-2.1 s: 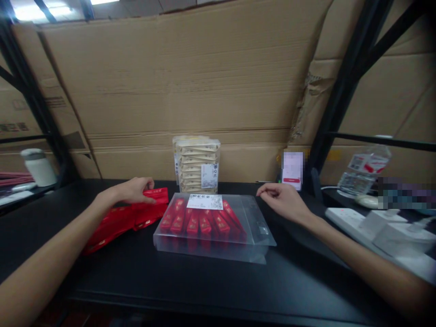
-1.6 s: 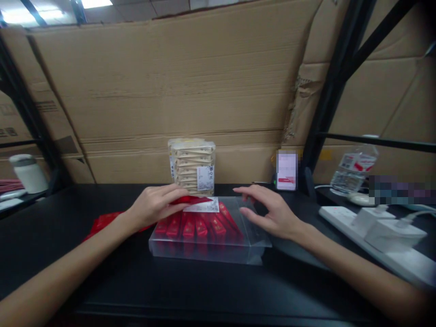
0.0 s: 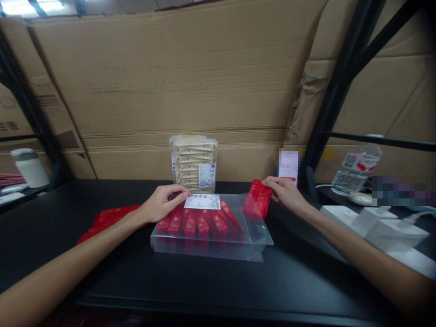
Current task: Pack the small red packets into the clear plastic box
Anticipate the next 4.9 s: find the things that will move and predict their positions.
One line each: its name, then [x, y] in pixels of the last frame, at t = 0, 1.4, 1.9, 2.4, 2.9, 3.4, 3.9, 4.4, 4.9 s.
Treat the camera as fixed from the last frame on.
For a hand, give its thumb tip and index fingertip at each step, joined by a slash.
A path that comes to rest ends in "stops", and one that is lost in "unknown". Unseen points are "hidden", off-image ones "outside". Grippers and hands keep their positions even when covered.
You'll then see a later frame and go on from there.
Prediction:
flat red packet: [258, 200] [272, 224] stops
red wedge-shaped packet: [230, 215] [230, 215] [230, 215] [230, 215] [230, 215] [228, 216] [237, 213] [246, 213] [236, 213]
right hand: [262, 182]/[269, 193] [251, 201]/[257, 205] [252, 198]/[247, 193] [243, 214]/[245, 212] [238, 227]/[225, 211] [240, 250]/[221, 209] [242, 229]/[227, 221] [256, 213]/[242, 214] [251, 210]/[239, 204]

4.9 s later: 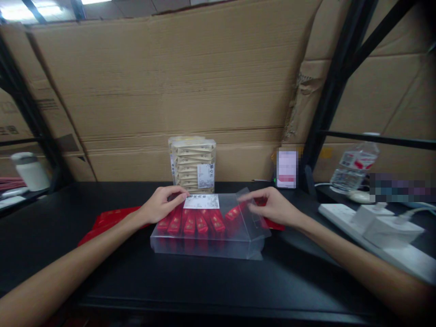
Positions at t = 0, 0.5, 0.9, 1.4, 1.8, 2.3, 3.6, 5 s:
right hand: [249, 210]/[237, 204] [240, 210]/[235, 199] [239, 210]/[236, 197] [239, 215]/[235, 194] [239, 222]/[242, 217] [240, 226]/[240, 227] [245, 225]/[244, 223] [246, 226]/[244, 222]

